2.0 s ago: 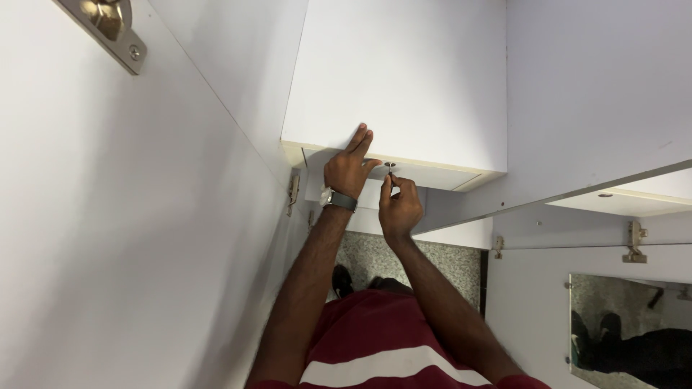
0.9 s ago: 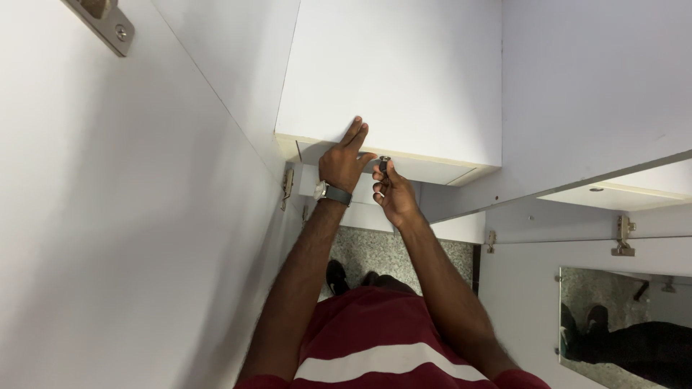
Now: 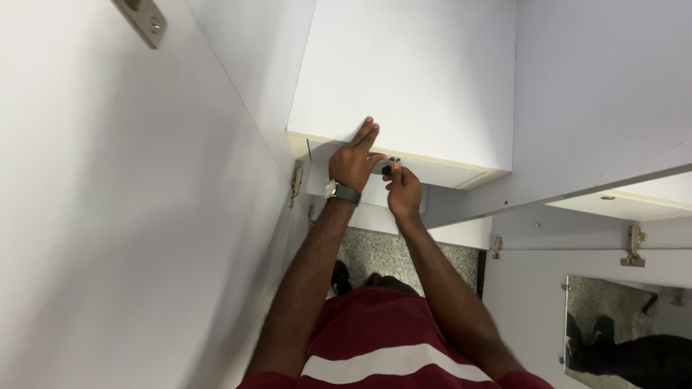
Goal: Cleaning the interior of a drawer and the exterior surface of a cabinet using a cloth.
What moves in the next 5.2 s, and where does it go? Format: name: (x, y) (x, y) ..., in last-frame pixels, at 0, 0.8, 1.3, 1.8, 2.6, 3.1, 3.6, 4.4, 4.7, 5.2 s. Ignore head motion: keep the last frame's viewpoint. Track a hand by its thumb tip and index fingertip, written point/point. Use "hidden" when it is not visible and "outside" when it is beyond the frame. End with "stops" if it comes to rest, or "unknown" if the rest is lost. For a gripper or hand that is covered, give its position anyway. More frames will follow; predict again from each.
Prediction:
bunch of black-headed keys: (389, 168) (378, 204) (385, 204) (472, 141) (479, 141) (479, 141) hidden hidden hidden hidden
beige cleaning cloth: hidden (362, 238) (360, 212) (362, 218) (410, 264) (491, 311) (549, 317) (587, 154) (559, 148) (608, 95)
left hand: (383, 158)/(375, 126) (374, 197)/(377, 201) (383, 197)/(377, 195) (381, 196)/(371, 183) (407, 258)/(408, 238) (480, 296)/(473, 294) (531, 318)/(527, 305) (560, 156)/(577, 128) (521, 162)/(530, 134) (527, 142)/(507, 111)
right hand: (396, 164)/(384, 175) (384, 206)/(384, 206) (389, 210)/(394, 201) (484, 145)/(480, 142) (411, 277)/(417, 255) (512, 323)/(509, 317) (572, 306)/(562, 316) (606, 161)/(614, 155) (549, 157)/(548, 132) (583, 88)/(595, 69)

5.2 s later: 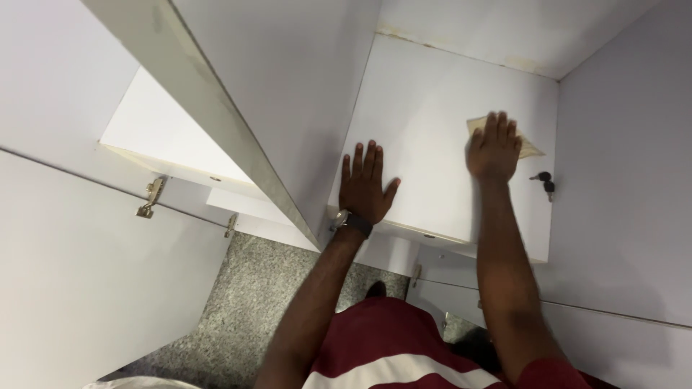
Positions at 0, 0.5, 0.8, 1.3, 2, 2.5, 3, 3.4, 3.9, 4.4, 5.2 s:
bunch of black-headed keys: (546, 182) (546, 182) (548, 172) (346, 124) (354, 152) (354, 152) (354, 152) (354, 152) (330, 142) (497, 180) (582, 200)
beige cleaning cloth: (500, 138) (403, 153) (394, 160) (406, 170) (501, 131) (418, 130) (521, 193) (414, 187) (325, 183) (380, 195) (417, 188)
left hand: (397, 178)/(377, 145) (387, 184)/(381, 143) (385, 188)/(387, 154) (383, 191)/(389, 168) (436, 173)/(427, 135) (418, 171)/(411, 134) (432, 176)/(425, 146) (437, 204)/(433, 177) (362, 202)/(357, 189) (366, 190)/(365, 171) (405, 180)/(399, 177)
right hand: (474, 129)/(489, 110) (384, 178)/(382, 151) (496, 165)/(536, 162) (355, 130)/(353, 114) (492, 135)/(511, 117) (403, 153)/(408, 122) (509, 196)/(533, 185) (420, 194)/(419, 176) (331, 166)/(321, 152) (495, 186)/(491, 179) (467, 194)/(473, 175)

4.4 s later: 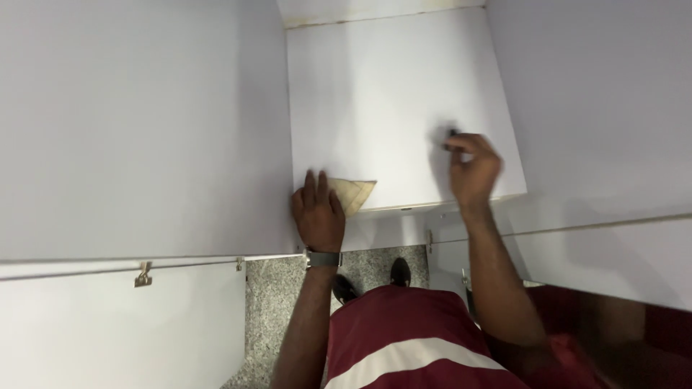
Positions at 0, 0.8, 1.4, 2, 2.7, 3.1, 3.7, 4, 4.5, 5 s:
bunch of black-headed keys: (451, 138) (530, 130) stops
beige cleaning cloth: (344, 194) (386, 176) (403, 187) (526, 174) (409, 206) (464, 216) (412, 194) (409, 216) stops
white drawer with keyhole: (407, 212) (407, 212) (407, 212) (407, 212) (407, 212) (407, 212) (407, 212) (407, 212) (440, 203) (436, 201)
left hand: (332, 191)/(325, 173) (363, 170)/(357, 169) (352, 210)/(346, 190) (463, 197)/(467, 174) (371, 241)/(369, 214) (408, 216)/(397, 191) (412, 221)/(396, 195) (420, 238)/(393, 214) (350, 202)/(355, 195) (342, 204)/(345, 197)
right hand: (453, 143)/(447, 139) (428, 162)/(428, 141) (353, 211)/(346, 189) (472, 194)/(473, 170) (375, 230)/(371, 206) (416, 220)/(419, 196) (366, 183)/(378, 155) (472, 205)/(480, 193) (517, 199)/(492, 206) (517, 196)/(493, 210)

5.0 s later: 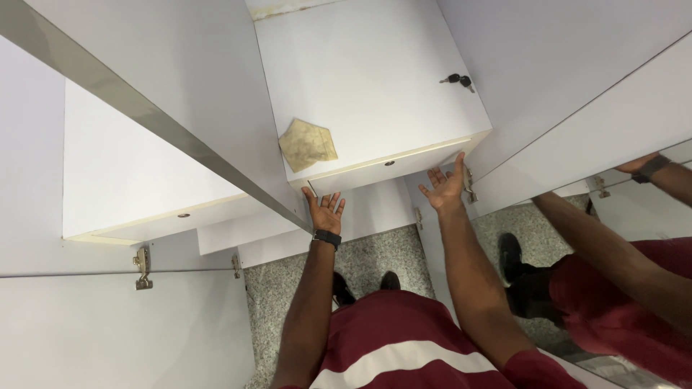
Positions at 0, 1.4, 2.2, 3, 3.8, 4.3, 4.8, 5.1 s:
beige cleaning cloth: (307, 144) (307, 144) (307, 144) (307, 144) (307, 229) (347, 344) outside outside
white drawer with keyhole: (388, 169) (404, 216) (411, 223) (415, 270) (422, 304) (429, 304) (431, 301) (454, 320)
left hand: (304, 190)/(310, 186) (317, 268)/(336, 268) (380, 293)/(370, 278) (412, 385)/(391, 381) (428, 371)/(403, 375) (415, 353)/(412, 358) (377, 356)/(371, 341) (402, 374)/(380, 348)
right hand: (463, 152)/(451, 173) (488, 240)/(468, 225) (417, 252)/(423, 244) (384, 286)/(390, 266) (321, 200)/(311, 191) (349, 310)/(345, 302) (381, 360)/(374, 362) (400, 339)/(388, 331)

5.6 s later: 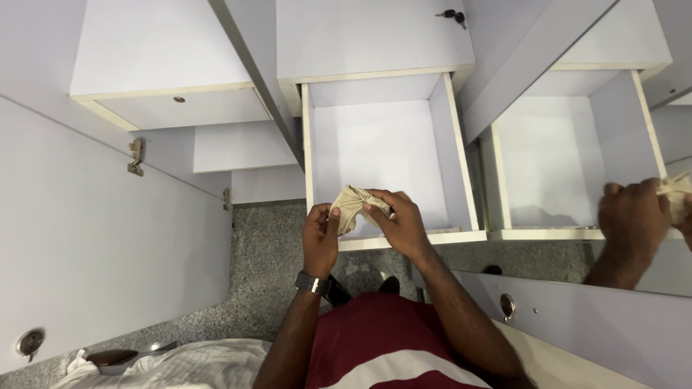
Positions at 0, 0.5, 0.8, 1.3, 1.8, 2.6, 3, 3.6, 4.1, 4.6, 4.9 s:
beige cleaning cloth: (355, 206) (363, 207) (364, 209) (363, 210) (360, 205) (354, 209) (374, 154) (378, 129) (374, 117) (390, 113) (352, 133)
left hand: (336, 210)/(339, 209) (353, 214)/(348, 217) (343, 206)/(344, 226) (360, 212)/(349, 201) (331, 202)/(336, 203) (341, 199)/(332, 186) (361, 149)/(350, 129) (366, 151)/(357, 131) (367, 149)/(360, 127) (368, 151)/(357, 123) (382, 153)/(371, 125)
right hand: (367, 208)/(367, 194) (374, 193)/(368, 191) (381, 188)/(366, 195) (377, 195)/(362, 201) (385, 190)/(368, 192) (367, 195)/(367, 211) (386, 153)/(403, 139) (373, 144)/(375, 121) (372, 135)/(371, 112) (384, 121)/(392, 100) (390, 114)/(380, 104)

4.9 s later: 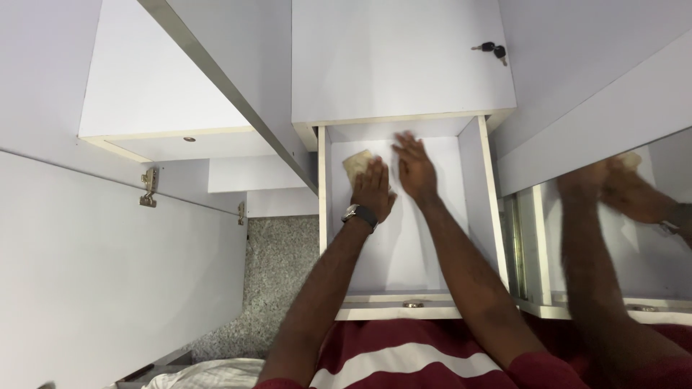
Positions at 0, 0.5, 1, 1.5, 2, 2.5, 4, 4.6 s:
beige cleaning cloth: (360, 166) (347, 165) (352, 157) (345, 169) (358, 184) (372, 168) (439, 232) (422, 200)
left hand: (392, 191)/(381, 161) (389, 186)/(354, 157) (391, 180)/(362, 152) (384, 178)/(349, 167) (393, 198)/(359, 175) (373, 196)/(358, 170) (344, 205)/(341, 176) (353, 201)/(347, 176)
right hand: (402, 157)/(391, 145) (408, 158)/(404, 147) (408, 159)/(404, 148) (408, 157)/(405, 147) (407, 158)/(400, 148) (375, 185)/(378, 157) (415, 231)/(420, 229) (418, 212)/(424, 203)

